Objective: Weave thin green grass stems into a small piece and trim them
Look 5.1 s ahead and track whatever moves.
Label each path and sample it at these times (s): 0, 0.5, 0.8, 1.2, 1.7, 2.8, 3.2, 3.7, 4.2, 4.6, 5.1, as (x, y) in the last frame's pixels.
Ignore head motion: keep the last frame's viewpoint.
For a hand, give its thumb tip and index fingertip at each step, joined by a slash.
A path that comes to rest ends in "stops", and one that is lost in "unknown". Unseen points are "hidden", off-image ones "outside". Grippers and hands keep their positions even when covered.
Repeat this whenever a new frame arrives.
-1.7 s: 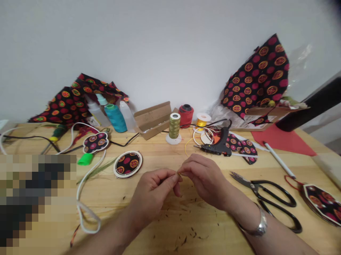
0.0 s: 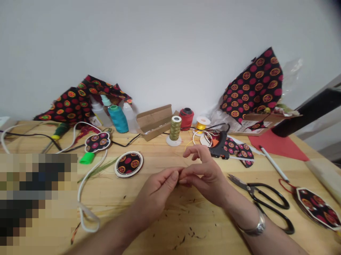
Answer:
left hand: (180, 173)/(190, 172) (182, 174)/(181, 190) (182, 174)/(181, 189) (182, 175)/(185, 183) (181, 175)/(184, 186) (185, 177)/(183, 196) (181, 174)/(185, 185) (179, 170)/(181, 186) (182, 175)/(183, 190) (168, 167)/(172, 159) (187, 182)/(193, 183)
right hand: (181, 176)/(179, 181) (182, 174)/(180, 177) (182, 174)/(181, 176) (183, 171)/(183, 174) (186, 166)/(187, 170) (185, 173)/(184, 179) (184, 171)/(184, 175) (183, 175)/(183, 178) (185, 170)/(186, 174) (192, 163)/(192, 167) (186, 174)/(184, 181)

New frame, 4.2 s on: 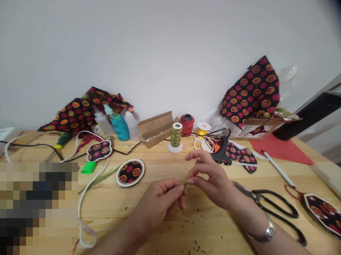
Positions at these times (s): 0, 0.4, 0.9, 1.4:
left hand: (185, 184)/(187, 199) (171, 175)/(175, 167) (190, 191)/(197, 191) (185, 186)/(185, 205)
right hand: (188, 178)/(189, 182) (194, 171)/(195, 175) (189, 182)/(187, 190) (188, 181)/(189, 185)

